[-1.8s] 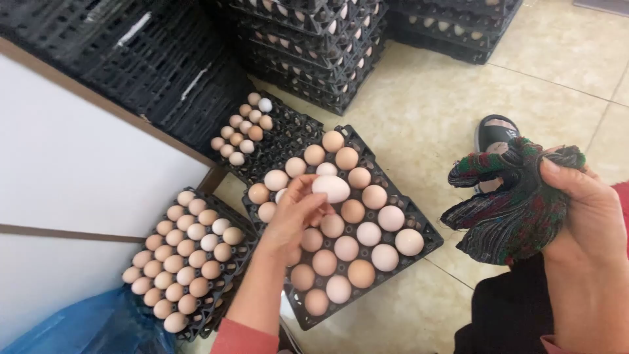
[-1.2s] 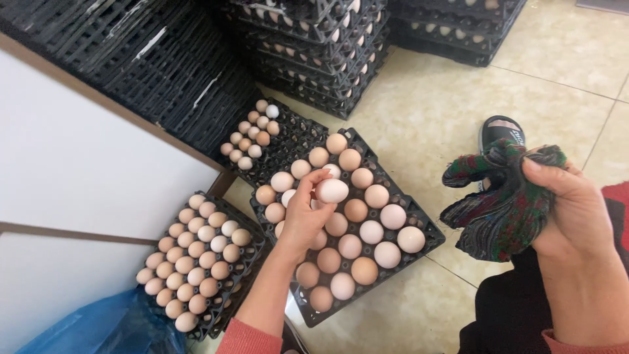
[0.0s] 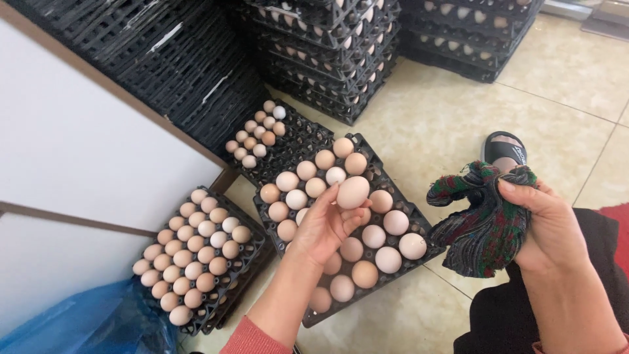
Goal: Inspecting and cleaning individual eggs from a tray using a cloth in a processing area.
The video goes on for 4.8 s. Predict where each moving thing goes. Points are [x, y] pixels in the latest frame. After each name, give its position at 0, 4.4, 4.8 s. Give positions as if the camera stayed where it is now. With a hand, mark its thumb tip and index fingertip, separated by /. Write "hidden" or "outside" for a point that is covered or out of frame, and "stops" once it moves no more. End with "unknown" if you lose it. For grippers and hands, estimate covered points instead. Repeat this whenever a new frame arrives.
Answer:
light tan egg: [353, 192] [247, 124] [296, 120]
left hand: [335, 185]/[360, 191] [242, 129]/[240, 121] [294, 132]/[285, 103]

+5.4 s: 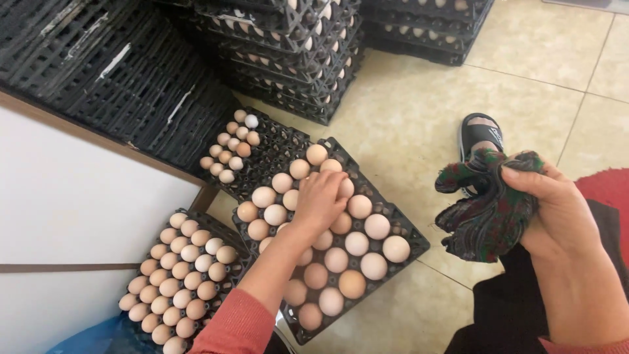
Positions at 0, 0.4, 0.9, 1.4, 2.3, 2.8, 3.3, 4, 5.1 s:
dark green and red patterned cloth: [489, 206] [489, 196] [487, 200] [486, 201] [484, 200] [478, 205] [472, 206] [471, 202] [380, 246]
pale peach egg: [360, 206] [360, 206] [348, 201] [343, 210] [356, 201] stops
orange-brown egg: [341, 223] [341, 223] [341, 223] [341, 223] [341, 223] [327, 215] [325, 221] [335, 216] [335, 216]
cream egg: [322, 239] [322, 239] [322, 239] [322, 239] [322, 239] [322, 239] [322, 239] [322, 239] [350, 229]
left hand: [344, 200]/[345, 175] [348, 209]/[347, 192] [344, 214]/[341, 190] [356, 225]/[351, 200] [316, 211]/[318, 190] [327, 231]/[320, 204] [332, 236]/[331, 208] [317, 243]/[316, 218] [335, 239]/[339, 217]
right hand: [515, 176]/[514, 165] [513, 167]/[511, 154] [509, 172]/[505, 157] [506, 174]/[504, 157] [507, 174]/[509, 162] [500, 176]/[501, 164] [488, 177]/[492, 163] [488, 175]/[492, 163] [374, 233]/[376, 221]

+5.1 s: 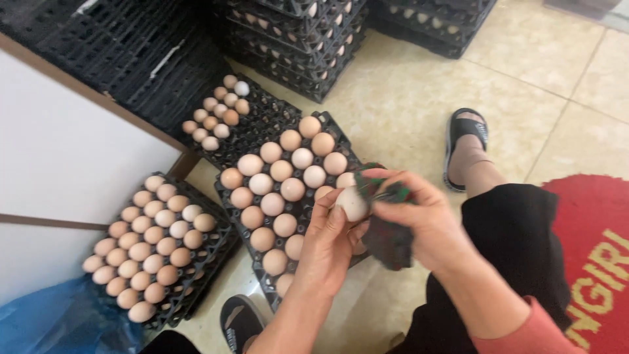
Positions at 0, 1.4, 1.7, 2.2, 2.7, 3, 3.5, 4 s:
dark green and red patterned cloth: [385, 221] [374, 223] [364, 224] [364, 221] [351, 220] [382, 212] [345, 207] [345, 202]
cream egg: [352, 204] [337, 214] [332, 216] [329, 216] [324, 212] [329, 211] [329, 222] hidden
left hand: [339, 211]/[342, 191] [320, 220]/[337, 196] [320, 222]/[340, 202] [317, 222]/[335, 202] [315, 218]/[330, 202] [306, 209]/[338, 205] [315, 209]/[338, 211] [322, 208]/[347, 207]
right hand: [380, 208]/[383, 195] [370, 196]/[381, 187] [349, 214]/[360, 204] [353, 210]/[361, 197] [342, 216]/[353, 205] [387, 191]/[399, 178] [337, 227]/[348, 212] [337, 232]/[340, 219]

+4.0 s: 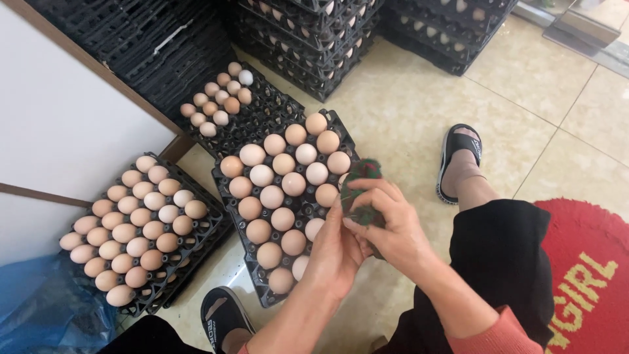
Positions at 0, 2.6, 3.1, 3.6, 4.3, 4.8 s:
dark green and red patterned cloth: [364, 195] hidden hidden [483, 194] [475, 191] [473, 195]
light pinkish egg: [283, 218] [295, 206] [290, 208] [291, 207] [304, 209] [304, 209]
tan egg: [258, 231] hidden hidden hidden [277, 222] [272, 225]
left hand: [338, 200]/[362, 201] [275, 208]/[286, 191] [263, 204]/[292, 212] [288, 215]/[278, 194] [277, 227]/[261, 219] [269, 244]/[257, 214]

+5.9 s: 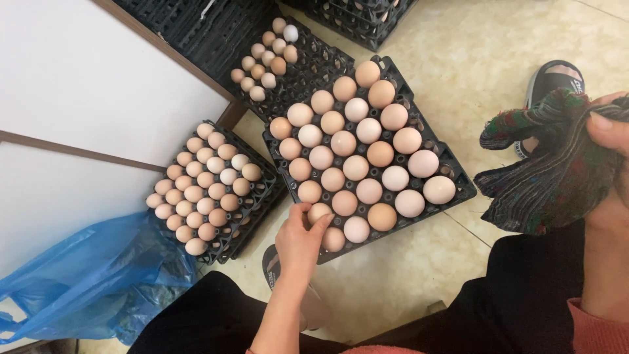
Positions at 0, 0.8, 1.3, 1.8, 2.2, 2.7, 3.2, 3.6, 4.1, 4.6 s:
dark green and red patterned cloth: [545, 164] [540, 164] [469, 204] [505, 186] [508, 183] [518, 181] [513, 183] [518, 181] [528, 182] [521, 187]
peach egg: [320, 214] [310, 219] [338, 214] [313, 211] [325, 217] stops
pale pink egg: [369, 191] [369, 191] [369, 191] [369, 191] [369, 191] [369, 191] [369, 191] [369, 191] [374, 192] [352, 198]
left hand: [328, 218]/[309, 210] [320, 236]/[298, 198] [334, 237]/[320, 191] [310, 216]/[306, 197] [341, 214]/[329, 195] [329, 219]/[329, 191] [348, 226]/[333, 180] [350, 216]/[357, 185] [376, 203]/[369, 184] [333, 186]/[348, 169]
right hand: [596, 121]/[590, 109] [583, 118]/[570, 106] [471, 174]/[472, 159] [522, 157]/[528, 145] [520, 155]/[531, 141] [534, 153]/[541, 137] [525, 156]/[533, 142] [527, 155]/[535, 144] [537, 158]/[547, 145] [527, 159]/[536, 148]

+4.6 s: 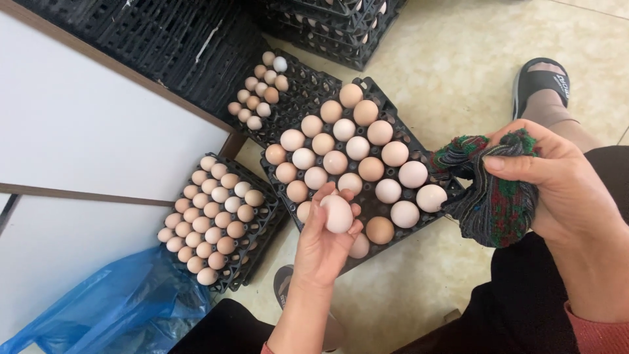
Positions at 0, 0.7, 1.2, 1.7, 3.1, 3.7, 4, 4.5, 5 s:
dark green and red patterned cloth: [491, 189] [495, 189] [504, 185] [494, 191] [512, 188] [502, 193] [514, 191] [523, 185] [524, 183]
pale pink egg: [336, 213] [361, 203] hidden hidden hidden hidden hidden hidden hidden
whitish-pink egg: [388, 191] [388, 191] [387, 191] [367, 192] [393, 198] hidden hidden hidden hidden
large pale pink egg: [413, 174] [413, 174] [413, 174] [413, 174] [412, 176] [375, 187] [391, 178] [411, 177] [411, 177]
large cream egg: [431, 198] [431, 198] [431, 198] [431, 198] [431, 198] [431, 198] [431, 198] [431, 198] [415, 200]
left hand: [316, 205]/[330, 186] [363, 218]/[362, 194] [385, 200]/[382, 187] [348, 185]/[374, 185] [413, 188]/[405, 166] [359, 178]/[392, 164] [376, 169]/[390, 166] [408, 190]/[413, 168] [413, 219]/[406, 187]
right hand: [493, 161]/[500, 150] [492, 169]/[501, 155] [498, 168]/[510, 152] [493, 167]/[498, 153] [505, 173]/[515, 154] [494, 174]/[504, 158] [510, 170]/[522, 153] [523, 165]/[536, 148] [526, 158]/[539, 143]

